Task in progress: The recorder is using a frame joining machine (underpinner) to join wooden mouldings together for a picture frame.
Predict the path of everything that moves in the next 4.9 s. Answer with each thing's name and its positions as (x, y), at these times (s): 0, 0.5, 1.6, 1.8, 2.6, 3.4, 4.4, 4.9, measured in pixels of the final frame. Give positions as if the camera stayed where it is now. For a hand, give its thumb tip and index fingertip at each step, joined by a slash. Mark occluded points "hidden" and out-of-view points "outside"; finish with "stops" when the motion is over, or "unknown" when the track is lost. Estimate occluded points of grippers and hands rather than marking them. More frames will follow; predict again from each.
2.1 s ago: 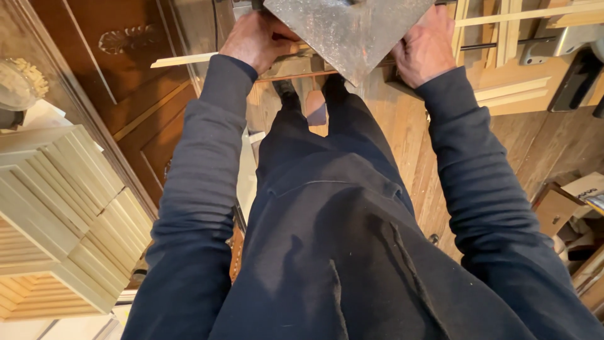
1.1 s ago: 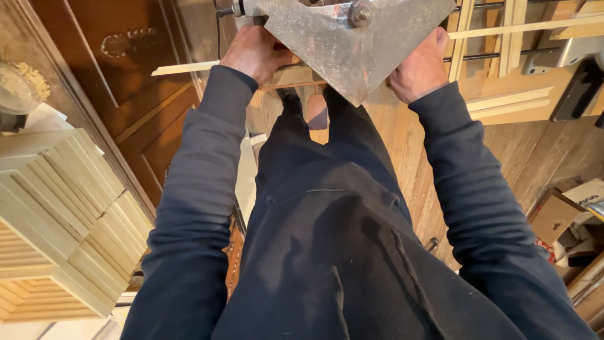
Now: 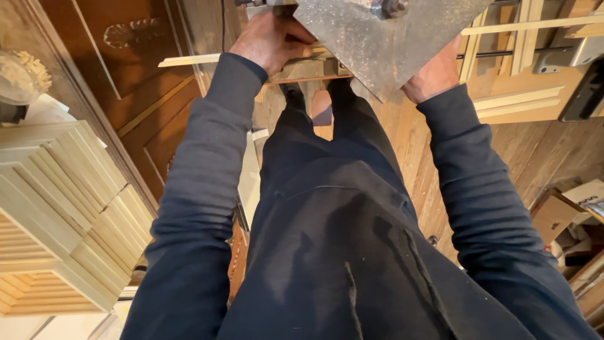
short pale wooden moulding strip: (255, 56) (249, 56) (253, 54) (254, 55) (260, 54) (267, 54) (257, 55) (257, 53)
long pale wooden moulding stock: (533, 25) (531, 12) hidden hidden hidden hidden hidden hidden
left hand: (305, 48)/(306, 39) (307, 49)/(305, 38) (311, 44)/(303, 32) (312, 47)/(306, 37) (313, 46)/(306, 32) (314, 43)/(308, 37) (293, 50)/(295, 41) (274, 53)/(292, 46)
right hand: (386, 55)/(387, 29) (388, 57)/(394, 30) (394, 55)/(397, 45) (389, 52)/(391, 32) (408, 49)/(405, 38) (408, 36)/(405, 32) (406, 41)/(408, 30) (412, 47)/(408, 36)

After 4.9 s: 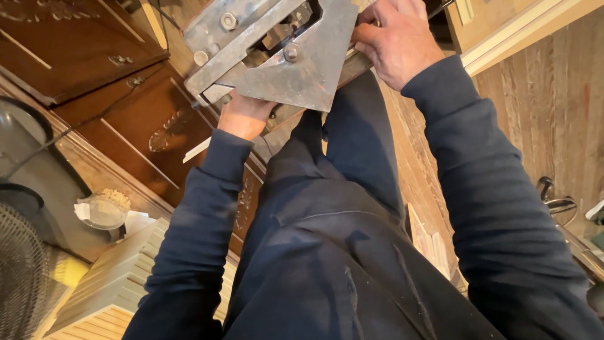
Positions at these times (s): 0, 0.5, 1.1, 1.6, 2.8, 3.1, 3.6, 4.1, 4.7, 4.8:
short pale wooden moulding strip: (253, 113) (251, 113) (252, 114) (247, 112) (248, 117) (245, 112) (242, 122) (238, 127) stops
short pale wooden moulding strip: (253, 116) (251, 116) (253, 117) (247, 114) (248, 120) (246, 115) (244, 124) (239, 129) stops
left hand: (266, 106)/(277, 93) (266, 108)/(278, 96) (285, 90)/(279, 84) (283, 85)/(276, 78) (286, 86)/(277, 78) (285, 84)/(279, 76) (275, 99)/(270, 91) (273, 107)/(266, 98) stops
right hand: (366, 49)/(357, 43) (363, 48)/(355, 41) (361, 47)/(351, 38) (364, 42)/(359, 35) (372, 45)/(362, 37) (369, 49)/(357, 40) (362, 48)/(349, 34) (370, 41)/(362, 27) (372, 49)/(364, 35) (368, 51)/(361, 35)

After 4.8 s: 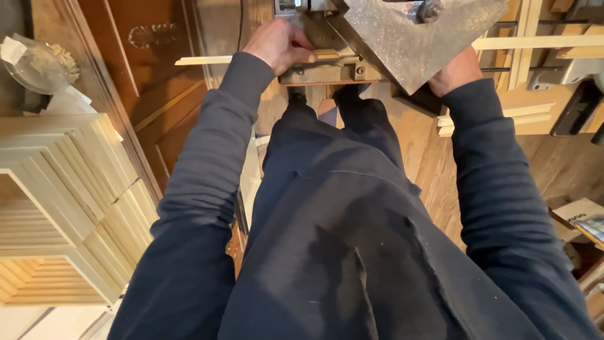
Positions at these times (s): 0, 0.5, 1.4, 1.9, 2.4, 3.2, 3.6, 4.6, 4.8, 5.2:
long pale wooden moulding stock: (538, 42) (544, 44) (508, 39) stops
right hand: (416, 62)/(418, 44) (438, 42)/(439, 28) (424, 57)/(428, 48) (320, 74)/(338, 36) (321, 67)/(329, 45) (338, 96)/(348, 64) (334, 79)/(341, 46) (383, 93)/(388, 86) (430, 66)/(432, 66) (337, 115)/(338, 88)

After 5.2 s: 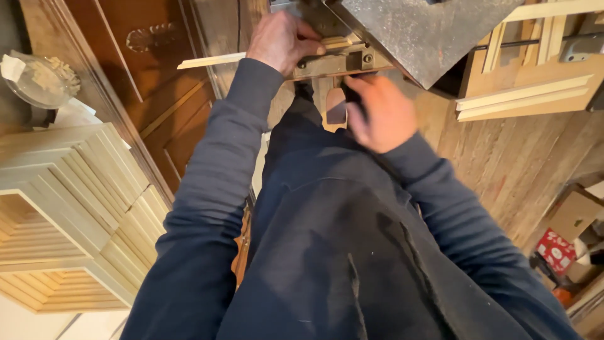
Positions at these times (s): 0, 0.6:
left hand: (318, 46)/(316, 37) (262, 45)/(250, 41)
right hand: (352, 108)/(352, 79) (314, 89)/(314, 44)

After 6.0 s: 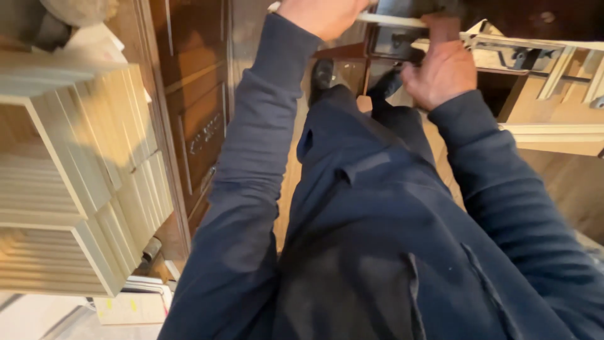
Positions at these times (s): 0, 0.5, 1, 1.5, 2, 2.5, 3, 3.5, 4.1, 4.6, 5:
short pale wooden moulding strip: (376, 19) (395, 23) (396, 25) (397, 23) (400, 17) (404, 21) (407, 16) (408, 14) (409, 20) stops
short pale wooden moulding strip: (376, 22) (394, 27) (396, 29) (396, 28) (399, 21) (402, 25) (405, 21) (407, 18) (408, 24) stops
right hand: (405, 64)/(429, 21) (397, 65)/(420, 14) (399, 62)/(422, 16) (393, 67)/(420, 11) (394, 63)/(427, 10) (390, 54)/(434, 9) (391, 50)/(438, 6) (391, 51)/(434, 9) (392, 56)/(438, 9) stops

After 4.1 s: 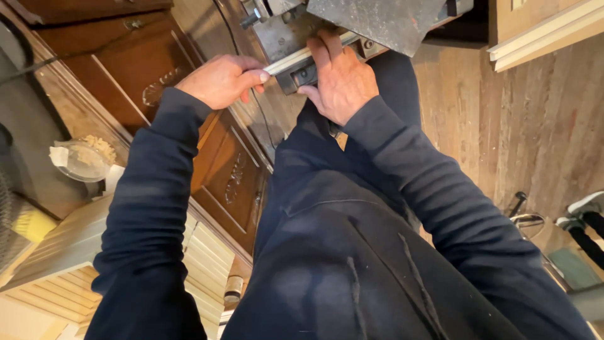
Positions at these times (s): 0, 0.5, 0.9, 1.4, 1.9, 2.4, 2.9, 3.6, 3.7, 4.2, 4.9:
short pale wooden moulding strip: (297, 57) (298, 58) (297, 58) (296, 56) (296, 57) (299, 51) (236, 128) (394, 135) (425, 133) (477, 88) (441, 123)
short pale wooden moulding strip: (299, 60) (300, 61) (300, 62) (298, 60) (299, 60) (301, 55) (238, 129) (403, 150) (415, 147) (459, 104) (532, 29)
left hand: (265, 76)/(264, 79) (263, 73)/(263, 78) (264, 72)/(260, 80) (264, 70)/(261, 81) (265, 73)/(261, 83) (268, 68)/(264, 78) (207, 148)/(219, 154) (371, 134)/(379, 159) (404, 125)/(408, 152) (451, 131)/(441, 128) (428, 147)/(418, 144)
right hand: (302, 93)/(312, 39) (303, 89)/(311, 38) (304, 90)/(311, 38) (305, 90)/(309, 38) (306, 92)/(311, 40) (309, 83)/(314, 35) (274, 116)/(265, 110) (403, 154)/(404, 148) (416, 148)/(414, 138) (470, 103)/(465, 103) (463, 97)/(459, 101)

